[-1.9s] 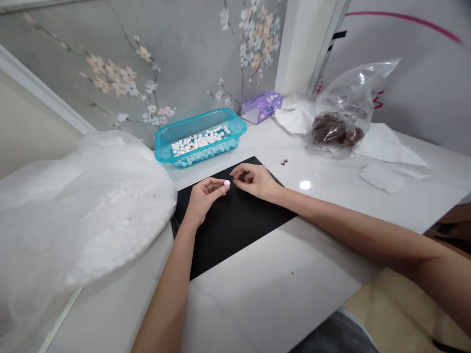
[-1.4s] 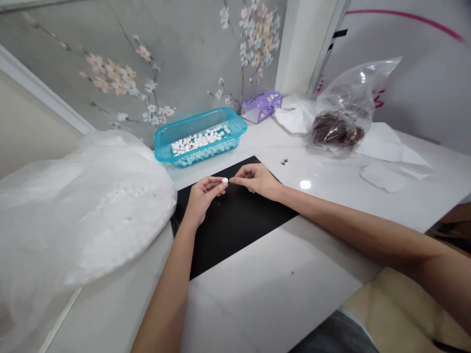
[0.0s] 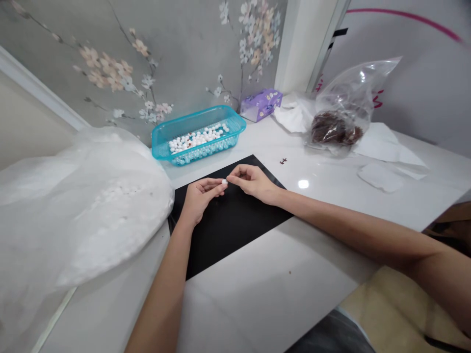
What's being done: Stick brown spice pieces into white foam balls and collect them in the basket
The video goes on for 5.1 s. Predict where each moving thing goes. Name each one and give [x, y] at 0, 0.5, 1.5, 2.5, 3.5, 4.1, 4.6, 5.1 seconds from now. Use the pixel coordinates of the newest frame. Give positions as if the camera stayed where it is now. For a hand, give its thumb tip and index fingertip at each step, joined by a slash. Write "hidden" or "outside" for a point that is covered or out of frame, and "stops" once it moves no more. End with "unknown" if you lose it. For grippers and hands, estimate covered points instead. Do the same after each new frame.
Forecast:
white foam ball: [224, 182] [224, 183] [225, 182] [231, 178] [225, 195] stops
left hand: [227, 187]/[225, 182] [227, 188]/[225, 182] [227, 186]/[225, 183] [227, 186]/[226, 181] [222, 185]/[218, 174] stops
right hand: [226, 178]/[231, 181] [225, 180]/[233, 182] [228, 177]/[228, 190] [234, 177]/[230, 179] [228, 198]/[226, 195] stops

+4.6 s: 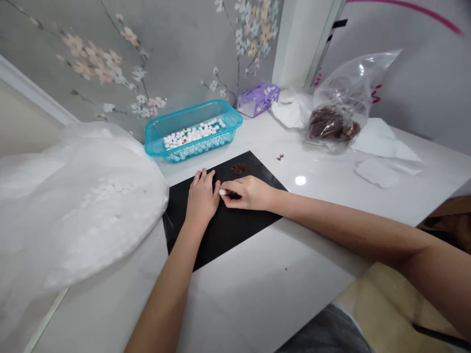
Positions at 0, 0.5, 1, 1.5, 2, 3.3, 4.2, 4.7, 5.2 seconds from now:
white foam ball: [222, 192] [223, 192] [218, 185] [222, 174] [218, 174] [223, 179] [218, 187] [199, 155] hidden
left hand: [218, 183]/[214, 172] [218, 183]/[215, 172] [217, 181]/[219, 172] [224, 179]/[223, 174] [221, 179]/[219, 174] [222, 185]/[224, 182] [220, 188]/[224, 180] [201, 156]/[205, 153] [160, 152]/[164, 148]
right hand: [226, 194]/[222, 194] [226, 197]/[223, 195] [224, 190]/[219, 186] [225, 173]/[224, 176] [228, 178]/[220, 176] [228, 175]/[227, 175] [222, 182]/[226, 183] [228, 170]/[232, 173] [226, 174]/[230, 177]

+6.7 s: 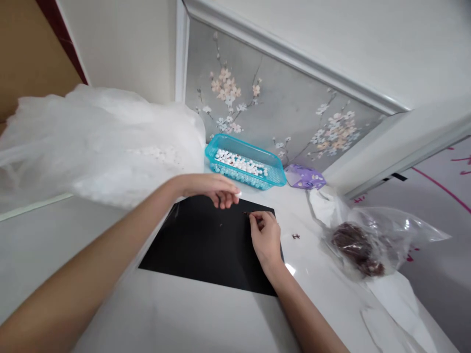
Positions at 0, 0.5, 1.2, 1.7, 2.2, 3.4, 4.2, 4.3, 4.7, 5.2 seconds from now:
white foam ball: [238, 194] [244, 200] [246, 205] [247, 207] stops
left hand: [242, 198]/[236, 206] [247, 201]/[248, 202] [250, 209]/[252, 206] [249, 211]/[250, 209] [248, 214]/[249, 211] [245, 217]/[248, 213] [247, 213]/[249, 211] [248, 211]/[250, 211] [250, 208]/[247, 214] [249, 207]/[247, 215]

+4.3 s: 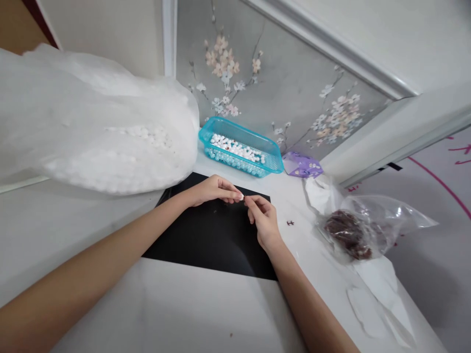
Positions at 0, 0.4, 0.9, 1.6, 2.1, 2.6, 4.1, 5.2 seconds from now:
white foam ball: [241, 196] [240, 196] [241, 197] [246, 184] hidden hidden hidden hidden
left hand: [241, 198]/[243, 198] [243, 194]/[241, 201] [243, 194]/[241, 202] [238, 183]/[230, 199] [227, 172]/[226, 189] unknown
right hand: [246, 197]/[244, 202] [245, 198]/[244, 199] [241, 201]/[244, 196] [247, 186]/[246, 182] [228, 174]/[222, 172] [231, 207]/[220, 203] [245, 192]/[243, 198] [240, 196]/[239, 201]

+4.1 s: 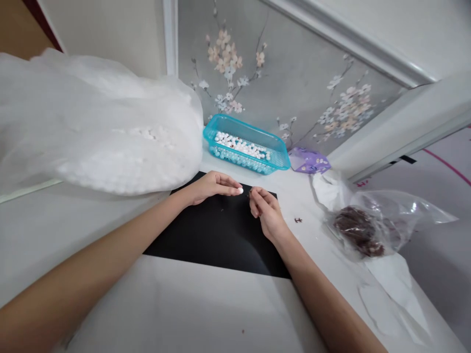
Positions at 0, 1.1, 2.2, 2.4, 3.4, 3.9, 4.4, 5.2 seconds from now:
brown spice piece: [249, 192] [245, 195] [244, 196] [244, 197] [243, 198] [242, 199] [246, 188] hidden
right hand: [253, 190]/[251, 196] [247, 193]/[247, 199] [246, 196]/[245, 200] [246, 195]/[245, 199] [244, 197]/[247, 202] [243, 198]/[247, 203] [253, 192]/[254, 190] [245, 197]/[245, 195]

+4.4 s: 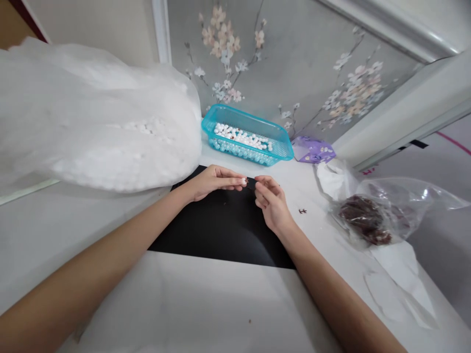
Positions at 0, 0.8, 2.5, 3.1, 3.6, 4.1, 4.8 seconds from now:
white foam ball: hidden hidden hidden hidden [249, 173] [244, 173] [251, 182]
right hand: [254, 184]/[254, 182] [246, 190]/[246, 188] [164, 139]/[159, 138] [243, 170]/[244, 170] [251, 176]/[247, 173] [260, 197]/[257, 190] [264, 185]/[259, 187]

